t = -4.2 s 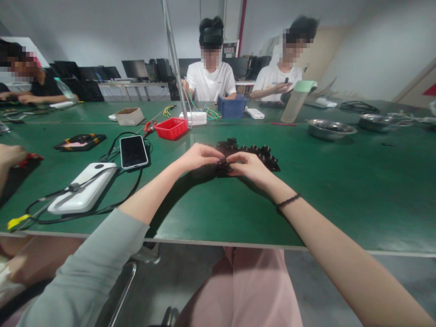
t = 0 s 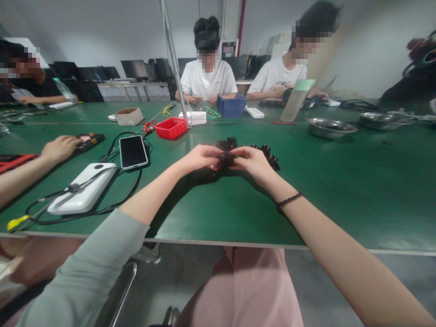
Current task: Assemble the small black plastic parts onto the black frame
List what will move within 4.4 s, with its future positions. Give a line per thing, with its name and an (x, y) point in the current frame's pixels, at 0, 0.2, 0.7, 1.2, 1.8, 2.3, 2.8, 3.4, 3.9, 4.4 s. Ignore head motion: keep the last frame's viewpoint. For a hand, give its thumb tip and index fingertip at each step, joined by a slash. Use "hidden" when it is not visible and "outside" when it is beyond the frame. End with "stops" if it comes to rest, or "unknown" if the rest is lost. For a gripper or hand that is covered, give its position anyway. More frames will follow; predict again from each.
left hand: (220, 164)/(226, 156) (219, 165)/(226, 156) (218, 166)/(226, 158) (219, 166)/(227, 156) (220, 165)/(227, 156) (219, 165)/(226, 157) (217, 164)/(226, 156) (218, 165)/(225, 156) (217, 168)/(226, 161) (216, 170)/(226, 165)
right hand: (232, 161)/(231, 155) (233, 163)/(229, 156) (232, 164)/(228, 156) (233, 165)/(228, 153) (228, 159)/(228, 154) (228, 160)/(226, 155) (230, 161)/(228, 154) (231, 164)/(228, 154) (232, 174)/(223, 160) (233, 175)/(223, 164)

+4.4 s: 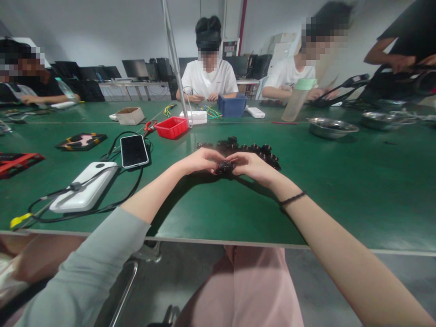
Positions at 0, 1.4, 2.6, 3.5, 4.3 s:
right hand: (234, 174)/(224, 163) (236, 173)/(226, 165) (227, 174)/(223, 166) (235, 172)/(231, 166) (237, 172)/(232, 167)

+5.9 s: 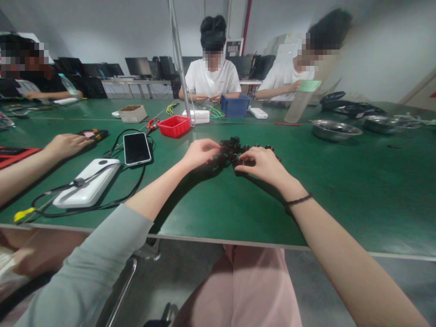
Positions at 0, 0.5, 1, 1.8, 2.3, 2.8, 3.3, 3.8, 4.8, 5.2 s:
left hand: (217, 151)/(219, 149) (218, 156)/(217, 156) (218, 158)/(218, 157) (218, 159)/(218, 156) (219, 158)/(219, 155) (219, 159)/(219, 156) (219, 159)/(219, 156) (219, 159)/(219, 156) (223, 158)/(223, 153) (224, 158)/(224, 151)
right hand: (235, 168)/(238, 163) (236, 167)/(239, 162) (237, 168)/(236, 158) (241, 165)/(235, 160) (241, 165)/(235, 159) (241, 165)/(236, 160) (241, 164)/(236, 160) (240, 164)/(237, 159) (236, 160)/(233, 151) (238, 159)/(232, 155)

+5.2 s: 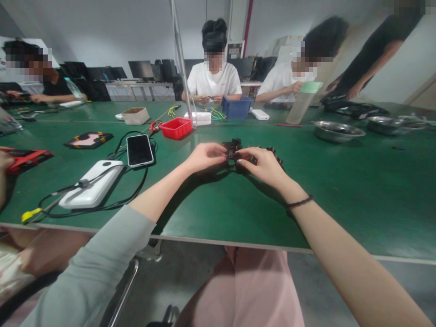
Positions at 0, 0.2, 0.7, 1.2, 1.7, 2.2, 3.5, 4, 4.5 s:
left hand: (226, 160)/(226, 153) (217, 146)/(219, 146) (205, 150)/(208, 148) (205, 153)/(208, 150) (209, 155)/(208, 152) (209, 156)/(207, 153) (209, 159)/(205, 151) (210, 157)/(206, 150) (211, 155)/(208, 150)

